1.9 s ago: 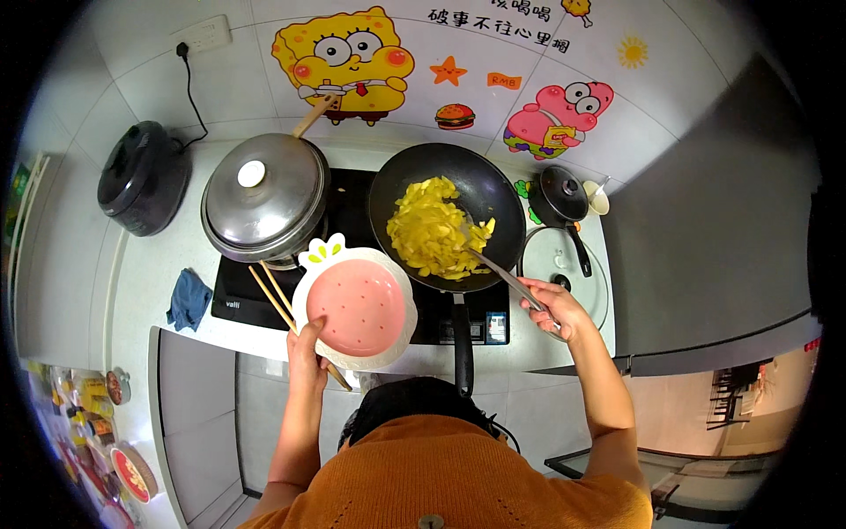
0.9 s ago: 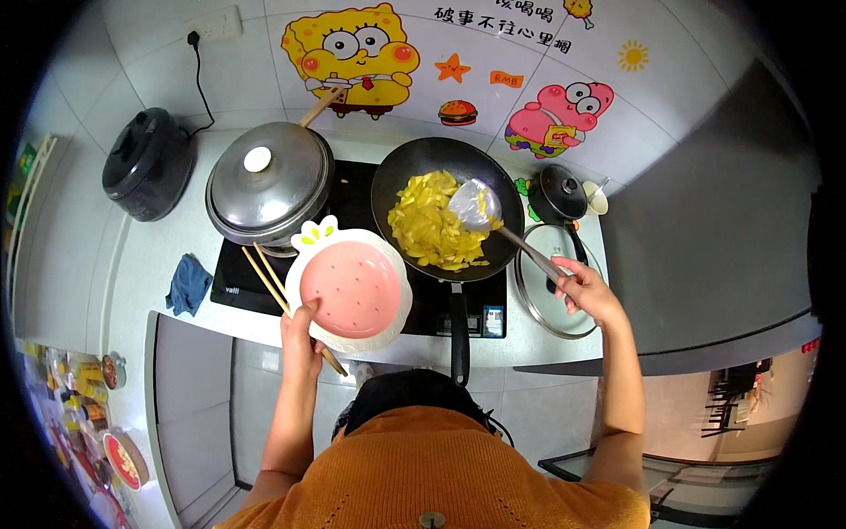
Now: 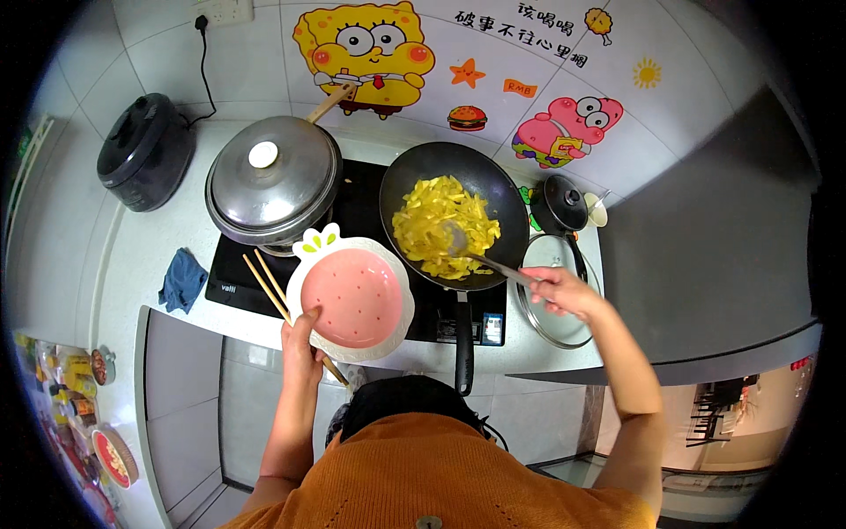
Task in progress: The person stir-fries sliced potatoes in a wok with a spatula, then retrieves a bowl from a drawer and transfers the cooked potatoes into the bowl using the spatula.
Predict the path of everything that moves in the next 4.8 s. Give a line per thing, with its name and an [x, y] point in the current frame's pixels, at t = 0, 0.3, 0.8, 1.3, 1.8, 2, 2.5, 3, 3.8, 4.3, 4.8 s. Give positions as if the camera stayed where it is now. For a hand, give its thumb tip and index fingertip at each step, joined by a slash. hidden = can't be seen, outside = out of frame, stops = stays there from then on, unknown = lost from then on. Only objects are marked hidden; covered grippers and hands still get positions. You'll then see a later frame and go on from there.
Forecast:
pink and white bowl: [350, 299] [349, 299] [354, 277] [386, 249] [424, 235] [416, 236] [409, 237] [359, 268] [349, 277] [356, 263] [398, 252]
pair of wooden chopsticks: [292, 319] [289, 318] [294, 298] [320, 268] [365, 258] [357, 264] [356, 271] [301, 299] [289, 307] [298, 296] [340, 274]
metal spatula: [496, 266] [485, 276] [473, 271] [528, 240] [515, 272] [513, 254] [514, 237] [548, 226] [473, 251] [478, 247] [524, 247]
stir-fried potato slices: [442, 227] [439, 225] [445, 222] [473, 212] [448, 228] [437, 230] [411, 244] [360, 276] [349, 286] [356, 273] [399, 261]
left hand: [314, 310]/[318, 304] [312, 309]/[316, 303] [318, 287]/[324, 289] [350, 257]/[355, 258] [379, 232]/[397, 242] [370, 237]/[390, 242] [362, 242]/[385, 246] [310, 275]/[328, 280] [292, 283]/[318, 289] [306, 269]/[327, 276] [351, 251]/[369, 258]
right hand: [534, 289]/[522, 274] [515, 296]/[504, 284] [499, 300]/[491, 284] [569, 308]/[563, 279] [572, 345]/[571, 309] [573, 341]/[571, 308] [572, 338]/[575, 305] [584, 274]/[582, 249] [509, 275]/[499, 261] [512, 292]/[510, 271] [578, 331]/[579, 296]

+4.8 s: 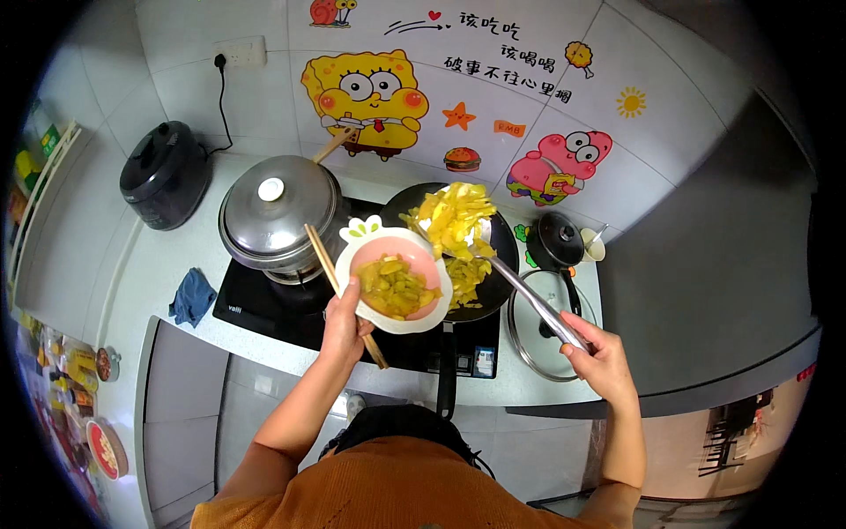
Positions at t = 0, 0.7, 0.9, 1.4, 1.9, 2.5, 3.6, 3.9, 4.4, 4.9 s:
pink and white bowl: [394, 279] [406, 269] [403, 270] [383, 259] [354, 284] [331, 293] [341, 290] [361, 289] [356, 289] [354, 286]
pair of wooden chopsticks: [341, 296] [352, 297] [347, 297] [336, 297] [300, 314] [280, 327] [287, 313] [307, 307] [301, 307] [301, 303]
metal spatula: [509, 274] [485, 283] [486, 276] [488, 264] [543, 259] [519, 254] [479, 290] [504, 286] [491, 295] [491, 291]
stir-fried potato slices: [395, 287] [410, 273] [405, 272] [386, 264] [354, 287] [334, 297] [343, 293] [362, 291] stops
left hand: [351, 276]/[368, 284] [356, 275]/[379, 275] [351, 275]/[374, 271] [335, 277]/[356, 271] [300, 294]/[324, 295] [278, 308]/[300, 304] [292, 291]/[315, 300] [312, 285]/[335, 296] stops
right hand: [562, 351]/[563, 318] [558, 365]/[546, 337] [560, 362]/[550, 335] [552, 365]/[554, 331] [577, 293]/[575, 274] [568, 261]/[559, 250] [507, 324]/[506, 308] [533, 341]/[536, 321] [517, 349]/[522, 328] [517, 344]/[522, 324]

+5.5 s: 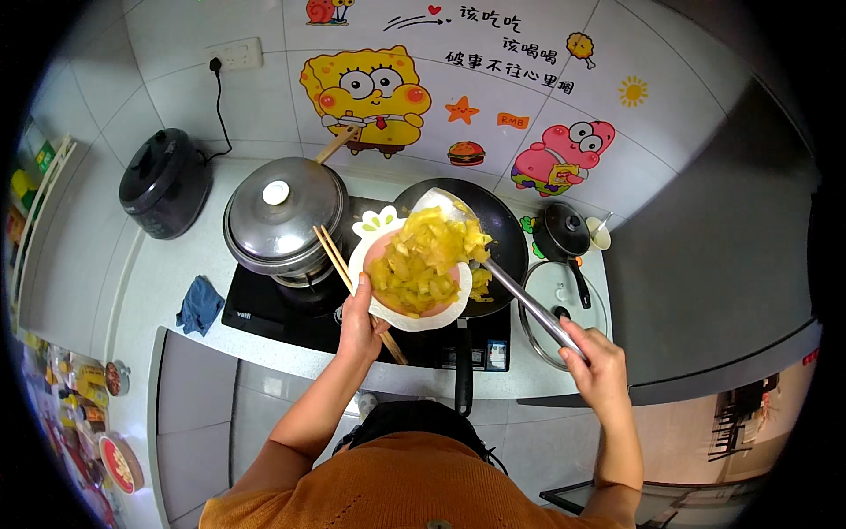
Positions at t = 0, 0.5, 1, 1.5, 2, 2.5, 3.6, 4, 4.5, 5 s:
pink and white bowl: [411, 272] [415, 266] [417, 266] [415, 263] [406, 275] [383, 305] [370, 316] [370, 313] [380, 309] [414, 283]
pair of wooden chopsticks: [356, 295] [362, 296] [362, 296] [362, 297] [352, 304] [330, 337] [316, 345] [315, 343] [324, 334] [360, 305]
metal spatula: [504, 279] [489, 285] [488, 295] [488, 291] [520, 255] [547, 251] [507, 256] [509, 252] [521, 266] [533, 253]
stir-fried potato slices: [415, 271] [419, 267] [419, 276] [418, 269] [408, 279] [383, 310] [370, 320] [370, 317] [380, 313] [418, 282]
left hand: [359, 272]/[383, 274] [360, 275]/[385, 271] [358, 276]/[386, 271] [360, 277]/[383, 270] [352, 283]/[378, 282] [327, 319]/[345, 310] [314, 328]/[332, 319] [313, 325]/[336, 319] [323, 311]/[349, 311] [364, 284]/[388, 290]
right hand: [563, 352]/[566, 322] [553, 363]/[553, 341] [558, 364]/[552, 347] [545, 367]/[544, 352] [564, 339]/[571, 314] [581, 273]/[578, 255] [544, 276]/[540, 259] [548, 285]/[546, 268] [562, 302]/[561, 282] [621, 285]/[611, 253]

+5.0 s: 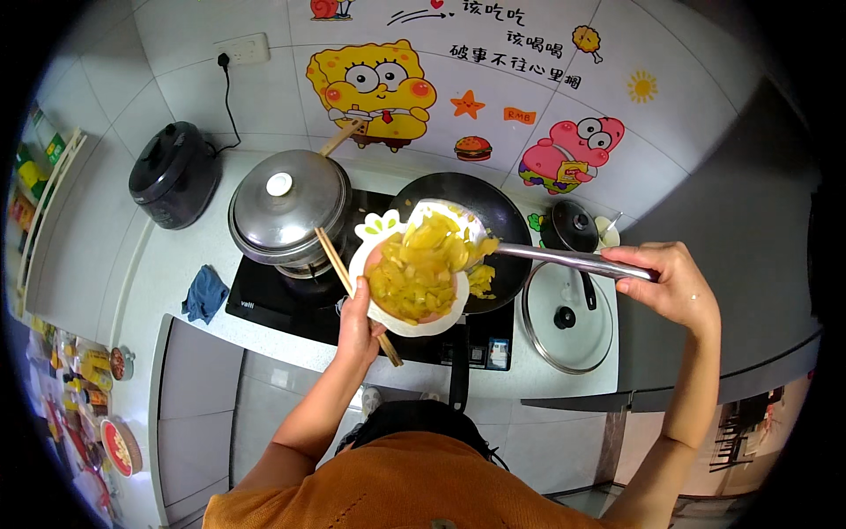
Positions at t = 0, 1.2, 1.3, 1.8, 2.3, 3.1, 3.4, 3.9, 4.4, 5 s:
pink and white bowl: [410, 278] [421, 270] [411, 275] [364, 286] [350, 294] stops
pair of wooden chopsticks: [354, 298] [367, 293] [357, 296] [309, 314] [298, 323] [294, 328] stops
metal spatula: [527, 251] [570, 217] [560, 218] [540, 254] [516, 244] [487, 236] [510, 242] [474, 218] [494, 230] [494, 247]
stir-fried potato slices: [414, 276] [422, 272] [411, 277] [365, 289] [351, 297] [345, 297] [347, 299] [345, 300] [342, 305] [349, 304]
left hand: [358, 276]/[383, 284] [365, 273]/[393, 273] [357, 276]/[385, 277] [304, 294]/[327, 287] [292, 306]/[315, 298] [287, 310]/[308, 300] [288, 312]/[311, 302] [286, 314]/[309, 304] [284, 319]/[307, 310] [289, 310]/[314, 302]
right hand: [621, 290]/[611, 254] [629, 279]/[637, 246] [617, 277]/[621, 252] [601, 271]/[592, 258] [572, 265]/[562, 249] [535, 246]/[531, 243] [556, 258]/[550, 255] [520, 223]/[511, 212] [536, 236]/[530, 231] [531, 268]/[526, 255]

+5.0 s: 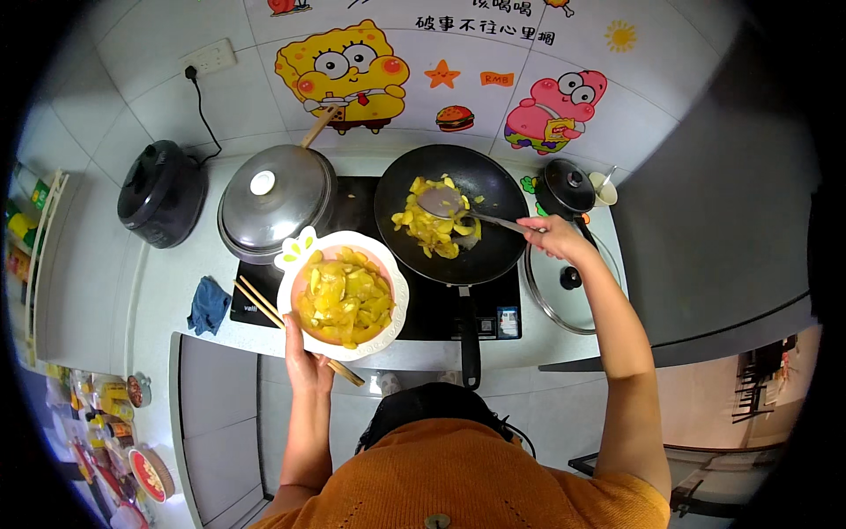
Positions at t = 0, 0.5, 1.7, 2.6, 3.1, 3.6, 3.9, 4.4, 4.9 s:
metal spatula: [488, 218] [524, 228] [477, 201] [476, 226] [537, 240] [516, 228] [516, 228] [492, 248] [505, 247]
right hand: [529, 236]/[523, 223] [565, 256]/[562, 235] [512, 241]/[503, 218] [519, 265]/[510, 248] [595, 271]/[584, 257] [571, 256]/[561, 243] [560, 259]/[553, 246] [558, 269]/[546, 257] [571, 276]/[561, 264]

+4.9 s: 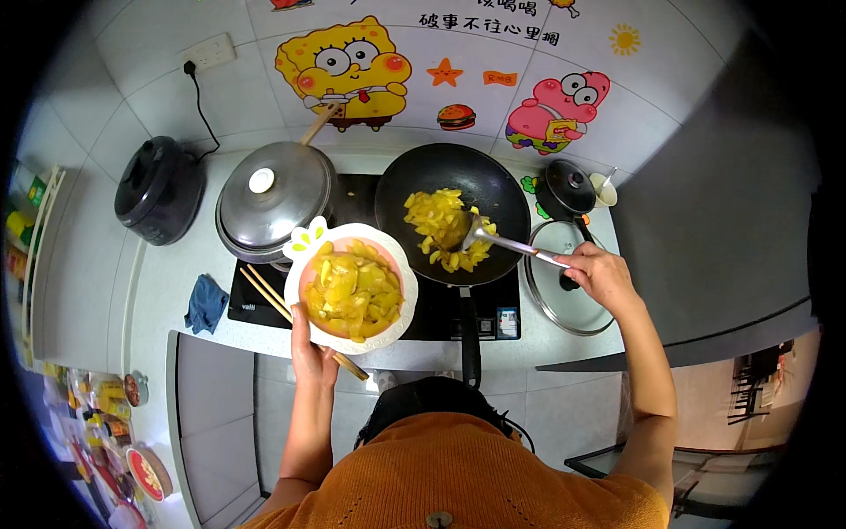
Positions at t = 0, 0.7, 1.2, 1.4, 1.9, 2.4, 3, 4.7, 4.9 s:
pink and white bowl: [352, 288] [357, 292] [361, 293] [363, 294] [363, 295] [360, 298] [358, 297] [372, 280] [370, 279]
pair of wooden chopsticks: [297, 323] [300, 325] [305, 324] [306, 322] [307, 324] [305, 326] [303, 326] [322, 312] [321, 312]
metal spatula: [508, 243] [498, 207] [488, 207] [471, 212] [504, 211] [493, 256] [474, 258] [452, 288] [443, 301]
stir-fried potato slices: [353, 291] [357, 295] [362, 295] [363, 296] [363, 297] [360, 300] [358, 298] [374, 279] [373, 277]
left hand: [292, 309]/[315, 292] [296, 307]/[322, 295] [299, 307]/[326, 297] [301, 304]/[328, 297] [301, 304]/[327, 297] [299, 308]/[325, 301] [297, 306]/[323, 300] [312, 292]/[345, 286] [311, 292]/[344, 284]
right hand: [573, 272]/[563, 260] [533, 239]/[529, 227] [527, 243]/[521, 224] [511, 248]/[504, 229] [551, 245]/[544, 233] [534, 270]/[523, 270] [512, 270]/[500, 273] [505, 386]/[508, 355] [502, 383]/[501, 356]

